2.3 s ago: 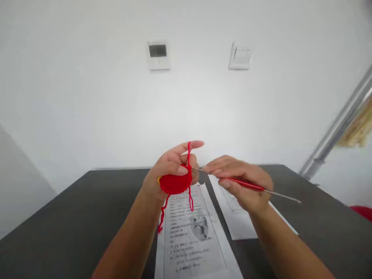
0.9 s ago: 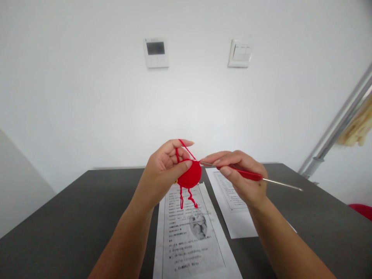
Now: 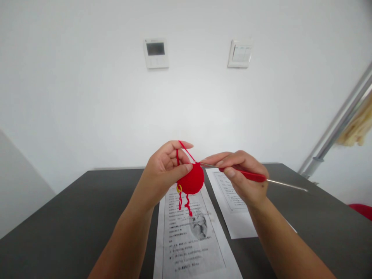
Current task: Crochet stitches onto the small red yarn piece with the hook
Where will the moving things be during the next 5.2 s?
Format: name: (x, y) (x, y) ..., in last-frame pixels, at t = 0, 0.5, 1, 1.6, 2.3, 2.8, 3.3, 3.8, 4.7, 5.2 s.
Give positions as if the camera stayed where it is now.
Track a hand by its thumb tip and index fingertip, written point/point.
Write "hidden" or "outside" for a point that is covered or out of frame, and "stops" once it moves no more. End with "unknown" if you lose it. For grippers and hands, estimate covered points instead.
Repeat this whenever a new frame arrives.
small red crocheted piece: (191, 180) (191, 181) (195, 172) (199, 177) (188, 169) (194, 179) (198, 176) (195, 179) (174, 173) (175, 177)
red-handled crochet hook: (250, 176) (254, 178) (253, 190) (234, 181) (239, 172) (238, 180) (232, 181) (228, 186) (244, 175) (244, 171)
left hand: (195, 165)/(191, 150) (195, 166)/(194, 150) (190, 167)/(197, 162) (209, 166)/(196, 140) (194, 157)/(191, 143) (199, 170)/(201, 155) (205, 165)/(205, 145) (204, 168)/(207, 159) (189, 168)/(198, 153) (190, 173)/(201, 162)
right hand: (224, 170)/(220, 169) (226, 175)/(221, 176) (215, 177)/(211, 180) (207, 174)/(205, 169) (210, 164)/(206, 165) (205, 174)/(203, 173) (204, 169)/(200, 169) (201, 173)/(199, 170) (213, 173)/(213, 173) (220, 169)/(217, 168)

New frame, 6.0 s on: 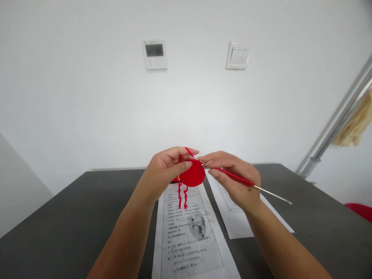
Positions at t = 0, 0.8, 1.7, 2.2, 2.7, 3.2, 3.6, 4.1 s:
small red crocheted piece: (192, 174) (191, 178) (189, 178) (189, 171) (194, 164) (185, 168) (192, 177) (189, 172)
red-handled crochet hook: (238, 178) (240, 171) (241, 176) (226, 183) (214, 183) (234, 168) (234, 166) (231, 171)
left hand: (197, 164)/(198, 154) (194, 169)/(195, 156) (190, 165)/(194, 157) (190, 163)/(190, 148) (200, 155)/(193, 142) (189, 159)/(193, 155) (196, 168)/(195, 163) (195, 162)/(196, 154)
right hand: (207, 171)/(204, 168) (214, 170)/(213, 168) (208, 171)/(205, 174) (200, 175)/(195, 169) (200, 166)/(194, 161) (208, 165)/(203, 167) (209, 165)/(206, 163) (208, 166)/(196, 164)

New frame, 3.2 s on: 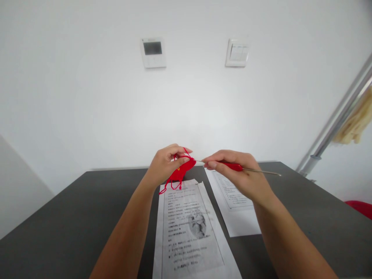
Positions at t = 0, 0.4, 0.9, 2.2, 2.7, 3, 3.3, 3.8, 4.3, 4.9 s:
small red crocheted piece: (184, 167) (191, 176) (189, 171) (181, 172) (170, 172) (169, 171) (176, 171) (190, 174) (193, 173) (191, 177)
red-handled crochet hook: (234, 167) (234, 165) (230, 170) (224, 177) (235, 173) (236, 179) (240, 170) (229, 179) (233, 172) (242, 167)
left hand: (189, 158)/(192, 154) (196, 166)/(194, 161) (195, 160)/(195, 153) (192, 165)/(199, 152) (181, 165)/(191, 154) (182, 165)/(192, 158) (187, 167)/(187, 161) (203, 168)/(201, 154) (196, 160)/(196, 151) (196, 165)/(197, 155)
right hand: (207, 164)/(202, 166) (208, 164)/(205, 162) (207, 165)/(195, 162) (199, 170)/(190, 166) (208, 173)/(202, 170) (209, 178)/(200, 176) (217, 169)/(212, 167) (202, 171)/(200, 170) (207, 167)/(205, 164) (219, 166)/(215, 167)

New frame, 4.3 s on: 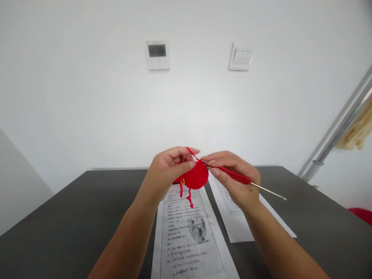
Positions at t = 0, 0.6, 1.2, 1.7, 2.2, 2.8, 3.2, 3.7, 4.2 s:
small red crocheted piece: (195, 176) (193, 180) (193, 179) (196, 177) (200, 175) (185, 167) (188, 170) (192, 180) (189, 169)
red-handled crochet hook: (237, 177) (246, 171) (253, 181) (236, 190) (232, 185) (231, 176) (246, 170) (234, 181) (237, 177)
left hand: (199, 163)/(199, 154) (198, 168)/(199, 157) (194, 166)/(197, 158) (194, 165)/(200, 155) (203, 162)/(200, 149) (187, 156)/(189, 146) (193, 161)/(192, 161) (196, 173)/(195, 167) (198, 163)/(194, 145)
right hand: (210, 170)/(209, 167) (222, 170)/(219, 171) (218, 175)/(215, 182) (207, 176)/(203, 177) (209, 176)/(204, 167) (209, 169)/(200, 164) (218, 167)/(214, 168) (209, 177)/(198, 171) (213, 167)/(202, 167)

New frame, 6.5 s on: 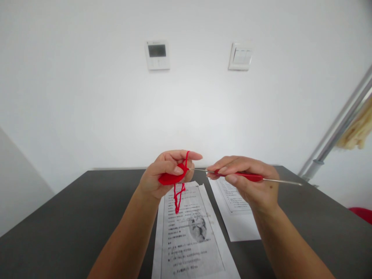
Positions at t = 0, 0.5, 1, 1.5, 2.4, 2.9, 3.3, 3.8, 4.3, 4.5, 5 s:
small red crocheted piece: (173, 176) (185, 176) (195, 179) (193, 177) (193, 179) (194, 177) (192, 172) (192, 170) (201, 163) (202, 165) (215, 177)
red-handled crochet hook: (245, 177) (237, 180) (241, 186) (244, 174) (258, 178) (261, 181) (256, 183) (245, 194) (243, 212) (241, 214) (250, 205)
left hand: (183, 171)/(199, 159) (199, 168)/(200, 151) (209, 173)/(207, 153) (200, 166)/(200, 155) (200, 171)/(201, 158) (200, 168)/(202, 157) (196, 165)/(197, 159) (191, 161)/(196, 164) (198, 173)/(208, 182) (200, 177)/(208, 185) (211, 187)/(222, 196)
right hand: (223, 177)/(222, 173) (211, 179)/(210, 175) (212, 175)/(206, 174) (216, 171)/(216, 165) (227, 174)/(220, 177) (223, 171)/(216, 177) (218, 170)/(212, 176) (213, 174)/(205, 177) (214, 189)/(206, 190) (214, 193)/(206, 195) (226, 186)/(217, 185)

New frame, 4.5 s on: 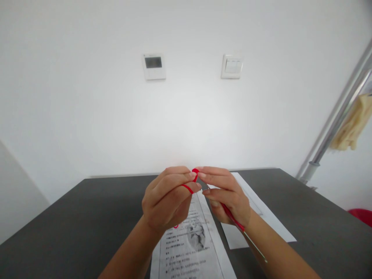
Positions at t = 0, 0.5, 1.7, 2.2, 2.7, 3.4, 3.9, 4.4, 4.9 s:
small red crocheted piece: (195, 171) (207, 183) (194, 174) (184, 173) (190, 183) (189, 183) (187, 180) (173, 180) (165, 182)
red-handled crochet hook: (234, 219) (241, 211) (218, 197) (233, 177) (236, 175) (224, 187) (215, 190) (226, 187) (232, 185)
left hand: (194, 184)/(201, 192) (204, 193)/(214, 202) (199, 166)/(190, 149) (187, 162)/(186, 153) (193, 173)/(192, 165) (196, 173)/(195, 153) (192, 170)/(196, 156) (184, 171)/(193, 154) (177, 175)/(191, 164)
right hand: (208, 199)/(200, 202) (218, 192)/(210, 191) (200, 176)/(197, 178) (209, 171)/(204, 170) (211, 172)/(209, 171) (201, 179)/(192, 178) (196, 178)/(192, 177) (202, 180)/(195, 181) (210, 184)/(207, 183)

